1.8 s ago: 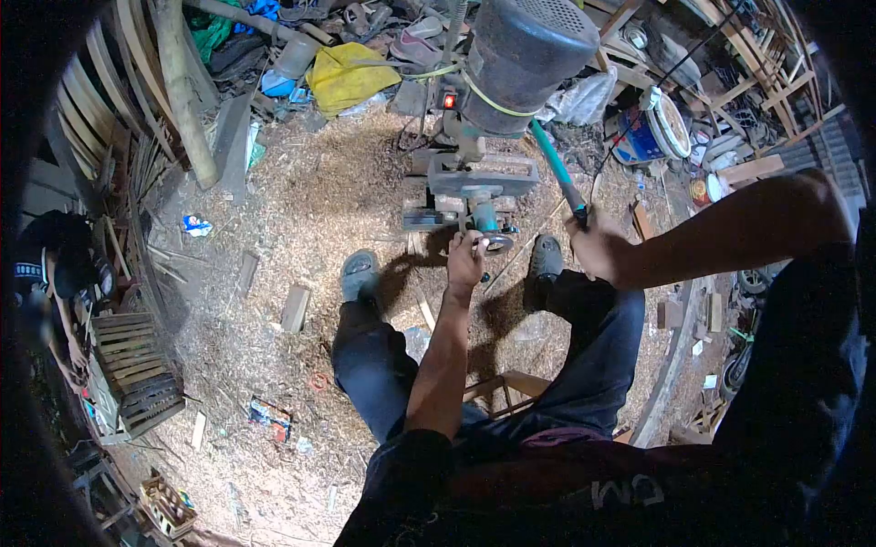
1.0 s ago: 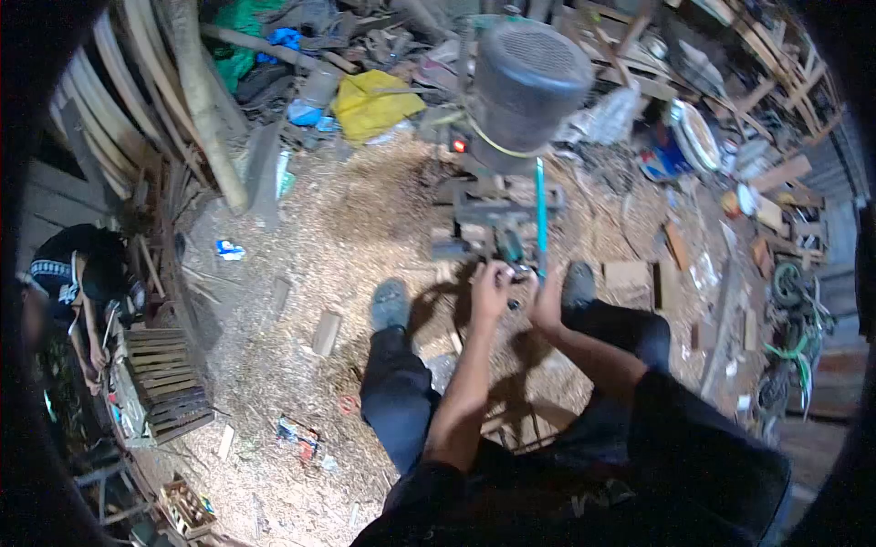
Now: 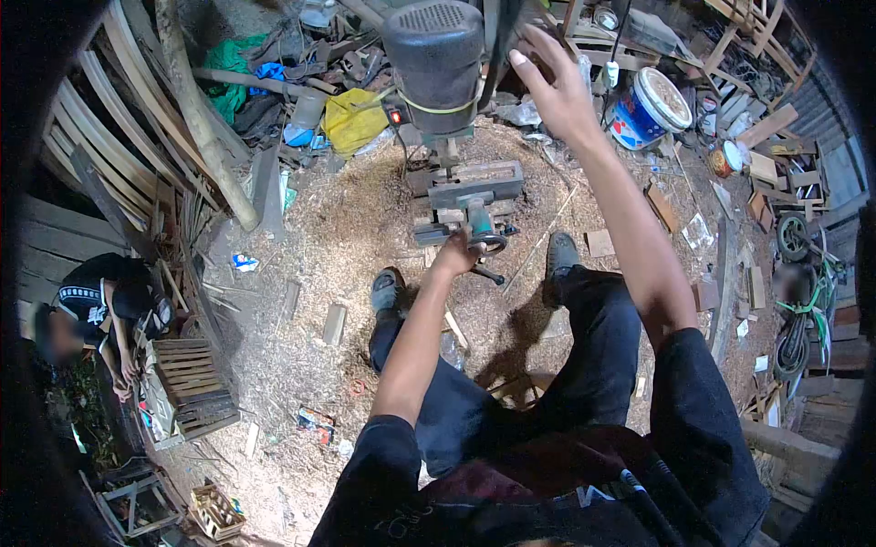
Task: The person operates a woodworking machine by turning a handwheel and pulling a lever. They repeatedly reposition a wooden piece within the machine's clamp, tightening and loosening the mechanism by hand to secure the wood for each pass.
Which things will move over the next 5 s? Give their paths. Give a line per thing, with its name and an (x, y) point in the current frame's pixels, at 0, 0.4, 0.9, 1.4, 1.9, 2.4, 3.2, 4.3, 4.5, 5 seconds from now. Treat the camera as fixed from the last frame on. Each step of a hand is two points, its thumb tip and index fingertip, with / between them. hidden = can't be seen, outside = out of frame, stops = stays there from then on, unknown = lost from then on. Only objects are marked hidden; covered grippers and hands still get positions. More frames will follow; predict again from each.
teal feed lever with black grip: (498, 55) (484, 73) (484, 73) (484, 73) (484, 73) (484, 73) (484, 73) (484, 73) outside (510, 44)
gray cylindrical motor head: (438, 62) (443, 79) (443, 79) (443, 79) (443, 79) (443, 79) (443, 79) (443, 79) (443, 79) (447, 61)
left hand: (478, 246)/(472, 233) (481, 252)/(471, 238) (498, 250)/(478, 232) (491, 254)/(477, 233) (490, 250)/(469, 237) (487, 251)/(469, 244) (486, 254)/(466, 243) (444, 16)/(422, 9) (442, 15)/(422, 10) (438, 42)/(416, 24)
right hand: (520, 60)/(532, 39) (510, 239)/(517, 234) (520, 231)/(522, 227) (535, 261)/(533, 249) (540, 256)/(537, 243) (518, 246)/(520, 231) (533, 266)/(538, 264) outside outside outside

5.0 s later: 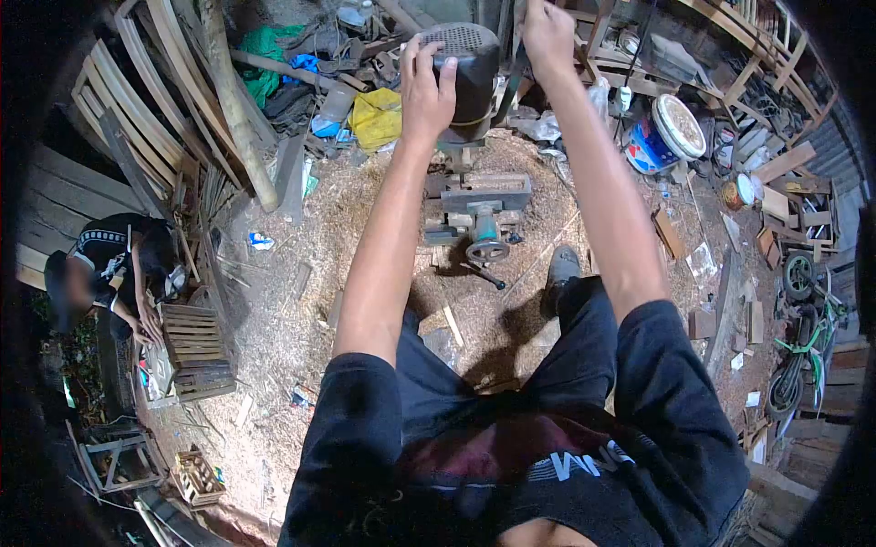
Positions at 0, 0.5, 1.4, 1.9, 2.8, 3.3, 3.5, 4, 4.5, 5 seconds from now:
teal feed lever with black grip: (517, 68) (519, 98) (519, 158) (526, 153) (529, 175) (523, 184) (518, 189) (511, 202) (513, 176) (502, 91)
gray cylindrical motor head: (463, 79) (460, 83) (457, 95) (458, 90) (461, 97) (464, 101) (465, 104) (473, 110) (455, 92) (464, 85)
left hand: (454, 62)/(437, 45) (460, 83)/(427, 44) (433, 215)/(428, 197) (479, 245)/(474, 237) (482, 247)/(482, 243) (481, 249)/(482, 241) (482, 247)/(482, 244) (482, 245)/(481, 240) (468, 244)/(467, 238) (474, 236)/(469, 225)
right hand: outside/(521, 20) (542, 36)/(528, 72) (549, 183)/(533, 212) (513, 173)/(522, 187) (508, 202)/(522, 212) (511, 214)/(525, 224) (507, 228)/(517, 233) (499, 246)/(510, 242) (510, 225)/(513, 220) (522, 149)/(520, 141)

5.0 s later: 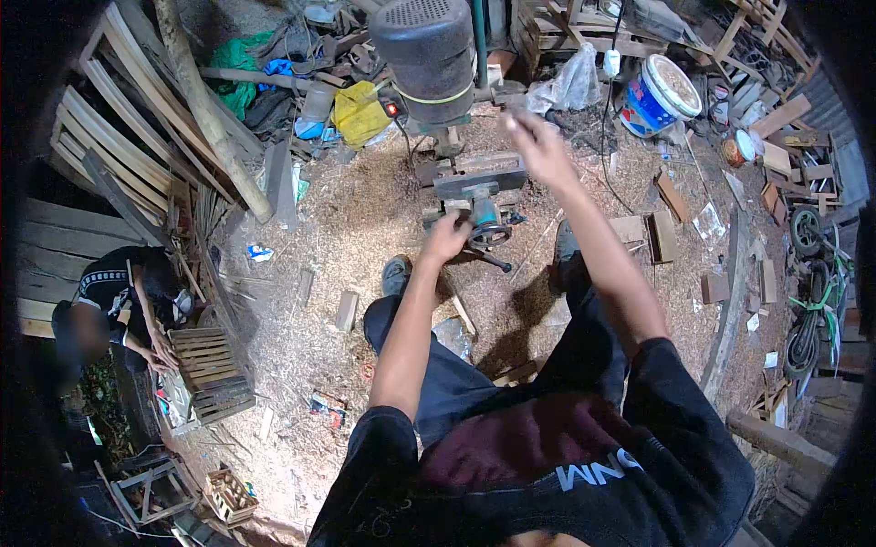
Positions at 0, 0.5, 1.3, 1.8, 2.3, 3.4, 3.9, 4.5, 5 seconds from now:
left hand: (471, 224)/(466, 213) (497, 237)/(489, 219) (485, 231)/(478, 228) (483, 232)/(481, 228) (485, 230)/(480, 226) (482, 224)/(476, 226) (480, 224)/(475, 225) (478, 226)/(475, 228) (410, 61)/(388, 44)
right hand: (510, 128)/(507, 120) (508, 230)/(519, 234) (504, 221)/(504, 233) (498, 223)/(504, 231) (499, 223)/(502, 229) (509, 261)/(513, 271) (501, 254)/(506, 266) (515, 250)/(522, 259) (501, 65)/(502, 73)

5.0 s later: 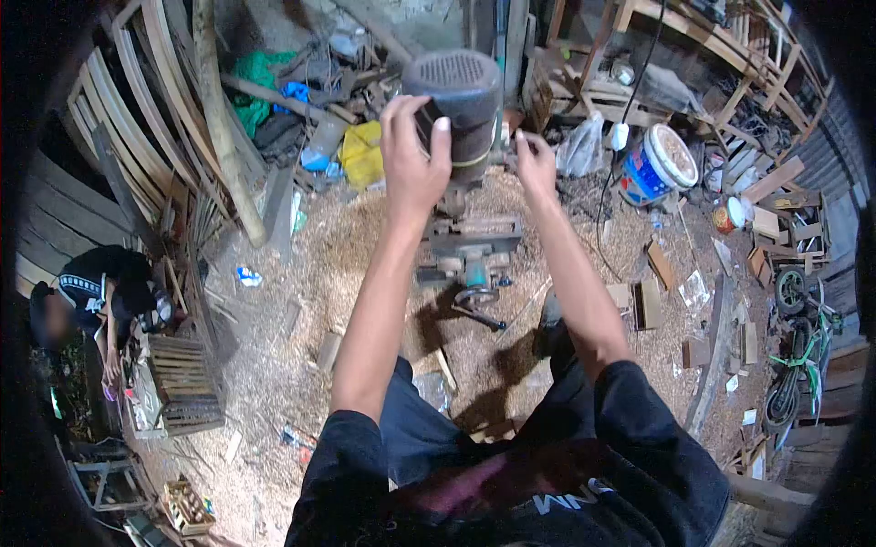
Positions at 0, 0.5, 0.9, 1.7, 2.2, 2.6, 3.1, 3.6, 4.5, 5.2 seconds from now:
teal feed lever with black grip: (501, 48) (508, 87) (539, 158) (513, 259) (506, 243) (496, 240) (496, 238) (511, 213) (494, 126) (494, 126)
gray cylindrical motor head: (456, 112) (456, 112) (461, 133) (454, 149) (452, 141) (456, 147) (454, 147) (451, 141) stops
left hand: (441, 127)/(422, 105) (467, 107)/(443, 81) (463, 125)/(439, 96) (467, 293)/(463, 282) (463, 312)/(459, 300) (471, 311)/(458, 285) (477, 316)/(459, 284) (478, 310)/(468, 281) (477, 304)/(463, 275) (478, 294)/(467, 289)
right hand: (519, 135)/(518, 143) outside/(498, 13) (546, 83)/(522, 101) (528, 306)/(520, 310) (504, 286)/(523, 272) (496, 298)/(504, 289) (494, 296)/(503, 283) (531, 214)/(518, 235) (500, 320)/(501, 323) (497, 315)/(500, 320)

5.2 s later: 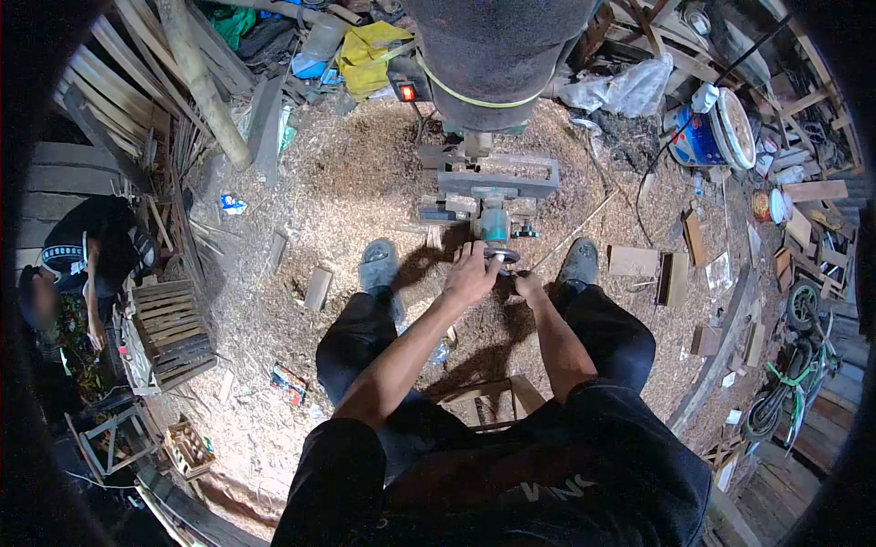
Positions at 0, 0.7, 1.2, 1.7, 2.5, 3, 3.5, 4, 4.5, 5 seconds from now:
teal feed lever with black grip: (567, 48) (567, 48) (567, 48) (600, 18) (627, 313) (588, 201) (542, 212) (529, 186) (562, 220) (600, 20)
gray cylindrical motor head: (493, 57) (493, 57) (493, 57) (493, 57) (505, 74) (492, 48) (492, 56) (482, 60) (490, 53) (498, 44)
left hand: (496, 259)/(481, 247) (479, 257)/(480, 244) (482, 256)/(484, 244) (450, 100)/(412, 34) (450, 214)/(423, 162) (473, 271)/(468, 243) (481, 280)/(477, 241) (485, 290)/(478, 244) (484, 284)/(477, 242) (483, 273)/(478, 256)
right hand: (513, 270)/(514, 275) (511, 274)/(517, 280) (516, 268)/(526, 268) outside (651, 300)/(612, 290) (569, 187)/(589, 189) (530, 282)/(549, 258) (515, 260)/(531, 242) (565, 285)/(558, 268) (625, 118)/(605, 100)

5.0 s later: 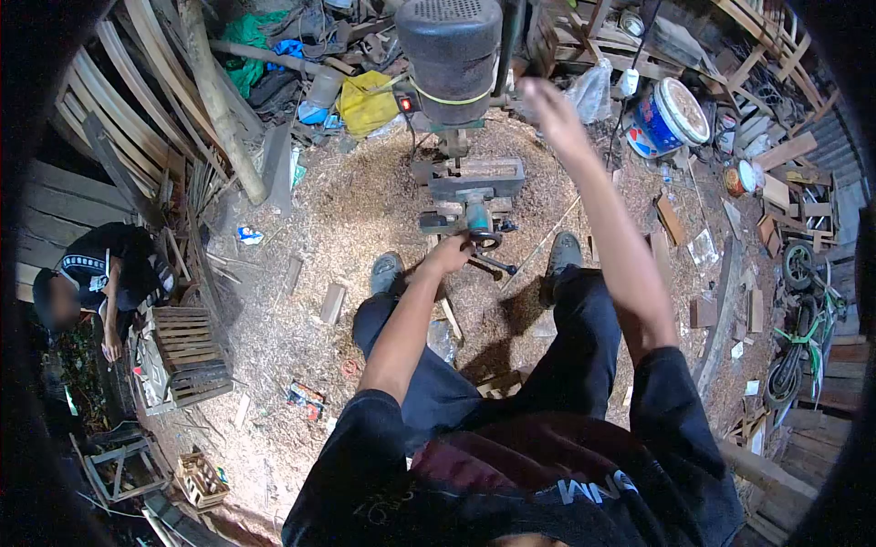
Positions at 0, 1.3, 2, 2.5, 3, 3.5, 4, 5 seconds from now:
teal feed lever with black grip: (509, 41) hidden hidden (507, 2) (521, 40) (536, 165) (523, 149) (523, 156)
gray cylindrical motor head: (450, 57) (450, 57) (450, 57) (450, 57) (458, 56) (454, 80) stops
left hand: (474, 248)/(469, 239) (469, 241)/(466, 227) (465, 233)/(464, 225) (448, 50)/(423, 14) (460, 65)/(427, 25) (443, 206)/(434, 189) (449, 266)/(449, 256) (461, 274)/(459, 267)
right hand: (532, 91)/(528, 89) (508, 269)/(509, 278) (504, 239)/(511, 240) outside outside (563, 155)/(537, 185) (516, 174)/(529, 163) (516, 186)/(529, 180)

